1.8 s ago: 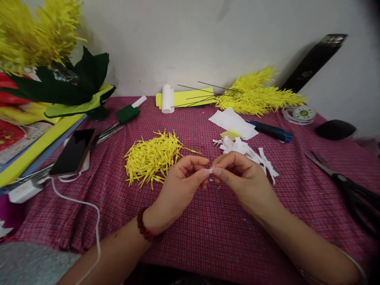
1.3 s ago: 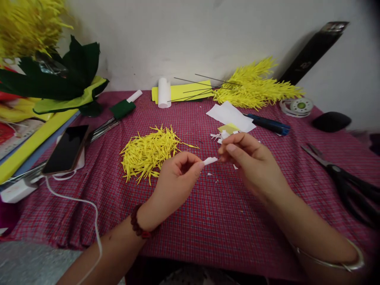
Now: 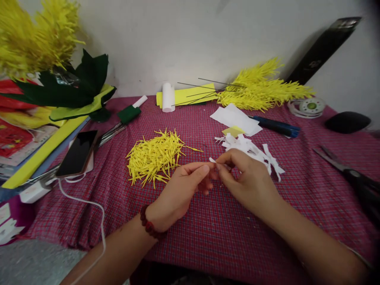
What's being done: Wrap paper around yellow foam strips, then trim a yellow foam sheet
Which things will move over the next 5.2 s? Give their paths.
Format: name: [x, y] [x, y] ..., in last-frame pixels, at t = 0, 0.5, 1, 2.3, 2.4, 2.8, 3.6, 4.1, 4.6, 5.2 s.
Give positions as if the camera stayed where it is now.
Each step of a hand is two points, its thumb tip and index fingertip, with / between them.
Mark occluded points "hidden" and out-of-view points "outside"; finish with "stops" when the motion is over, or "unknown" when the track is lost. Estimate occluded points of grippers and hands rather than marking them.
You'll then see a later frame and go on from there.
small white paper strip: [212, 161] [204, 168] [210, 174] [208, 170] [210, 170] [212, 172] [210, 174] [210, 175] [211, 172] [208, 172]
left hand: [214, 166]/[218, 173] [208, 160]/[206, 174] [212, 177]/[208, 185] [211, 171]/[208, 177] [212, 172]/[210, 177] [213, 171]/[210, 177] [212, 170]/[208, 177] [211, 172]/[209, 183] [216, 173]/[215, 182] [214, 167]/[209, 174]
right hand: [219, 165]/[217, 168] [216, 167]/[210, 172] [214, 172]/[214, 179] [215, 171]/[210, 176] [215, 169]/[214, 174] [217, 171]/[218, 176] [213, 169]/[216, 175] [212, 173]/[217, 175] [217, 173]/[219, 176] [217, 170]/[214, 176]

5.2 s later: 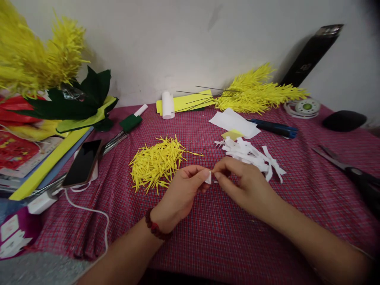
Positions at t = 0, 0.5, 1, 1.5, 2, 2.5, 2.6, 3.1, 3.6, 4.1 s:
left hand: [214, 172]/[210, 179] [216, 175]/[209, 182] [220, 180]/[214, 187] [216, 175]/[214, 181] [213, 171]/[213, 178] [213, 169]/[210, 181] [214, 170]/[210, 179] [217, 173]/[216, 177] [223, 185]/[229, 186] [215, 171]/[213, 178]
right hand: [217, 174]/[215, 180] [214, 176]/[218, 180] [216, 176]/[218, 179] [217, 176]/[216, 184] [216, 170]/[215, 176] [219, 174]/[218, 179] [220, 175]/[218, 181] [216, 164]/[222, 186] [218, 165]/[226, 185] [211, 172]/[216, 180]

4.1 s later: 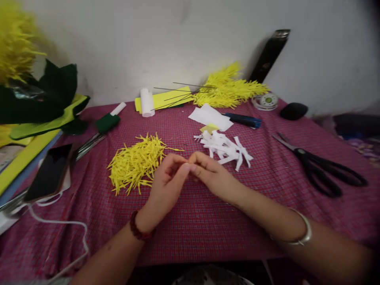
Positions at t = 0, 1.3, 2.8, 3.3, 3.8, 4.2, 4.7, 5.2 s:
small yellow paper piece: [209, 128] [209, 128] [205, 120] [178, 148] [191, 165] [187, 165] [188, 168] [190, 169]
left hand: [191, 164]/[190, 171] [192, 171]/[200, 172] [211, 109]/[206, 110] [182, 150]/[182, 148] [191, 161]/[191, 157] [190, 163]/[187, 164] [192, 168]/[190, 172] [191, 164]/[188, 171]
right hand: [188, 166]/[193, 172] [192, 158]/[199, 178] [191, 160]/[192, 166] [192, 156]/[190, 159] [190, 158]/[192, 164] [196, 155]/[189, 156] [190, 162]/[188, 166] [192, 161]/[192, 166]

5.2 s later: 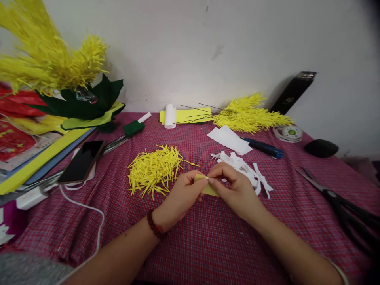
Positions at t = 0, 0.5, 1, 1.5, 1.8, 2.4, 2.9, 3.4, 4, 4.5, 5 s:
left hand: [209, 180]/[205, 187] [207, 178]/[204, 183] [206, 177]/[203, 186] [208, 184]/[205, 188] [208, 182]/[205, 187] [208, 180]/[203, 184] [197, 165]/[203, 175] [209, 179]/[204, 192] [212, 184]/[202, 185] [210, 177]/[200, 197] [212, 179]/[207, 200]
right hand: [210, 178]/[210, 182] [212, 180]/[206, 184] [213, 177]/[207, 177] [210, 180]/[208, 185] [211, 181]/[209, 186] [208, 176]/[211, 191] [206, 185]/[209, 189] [207, 183]/[207, 184] [208, 180]/[212, 189] [207, 186]/[212, 191] [212, 175]/[213, 198]

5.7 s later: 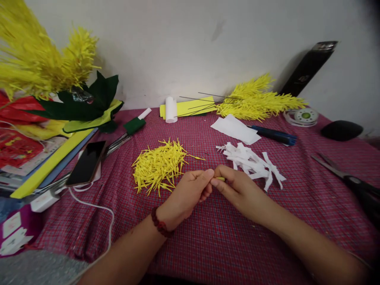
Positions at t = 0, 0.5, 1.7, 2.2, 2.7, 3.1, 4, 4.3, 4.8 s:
left hand: [214, 168]/[209, 190] [213, 170]/[205, 188] [216, 173]/[213, 188] [218, 176]/[214, 195] [214, 178]/[211, 191] [219, 179]/[211, 195] [225, 185]/[216, 205] [216, 183]/[217, 199] [222, 188]/[220, 210]
right hand: [211, 179]/[216, 189] [217, 173]/[222, 184] [216, 174]/[218, 182] [213, 178]/[220, 194] [215, 174]/[223, 187] [217, 167]/[230, 187] [218, 167]/[236, 184] [232, 157]/[225, 177] [221, 168]/[216, 174]

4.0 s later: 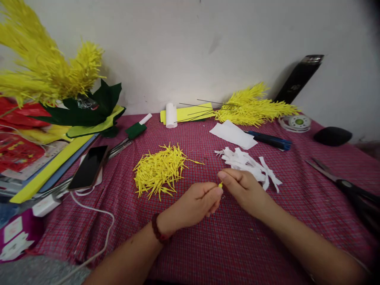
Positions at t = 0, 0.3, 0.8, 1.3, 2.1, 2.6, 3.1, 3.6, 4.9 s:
small yellow paper piece: [220, 186] [216, 177] [220, 185] [219, 178] hidden hidden [212, 184] [209, 182] [206, 180]
left hand: [223, 190]/[215, 209] [215, 187]/[216, 203] [221, 193]/[218, 213] [223, 188]/[227, 207] [212, 176]/[201, 199] [211, 177]/[205, 186] [211, 175]/[210, 195] [209, 173]/[208, 192] [201, 166]/[209, 193]
right hand: [216, 172]/[234, 188] [229, 162]/[223, 181] [219, 173]/[214, 178] [222, 170]/[218, 175] [207, 190]/[210, 202] [210, 179]/[213, 187] [214, 174]/[223, 194] [213, 179]/[221, 193] [213, 175]/[222, 191]

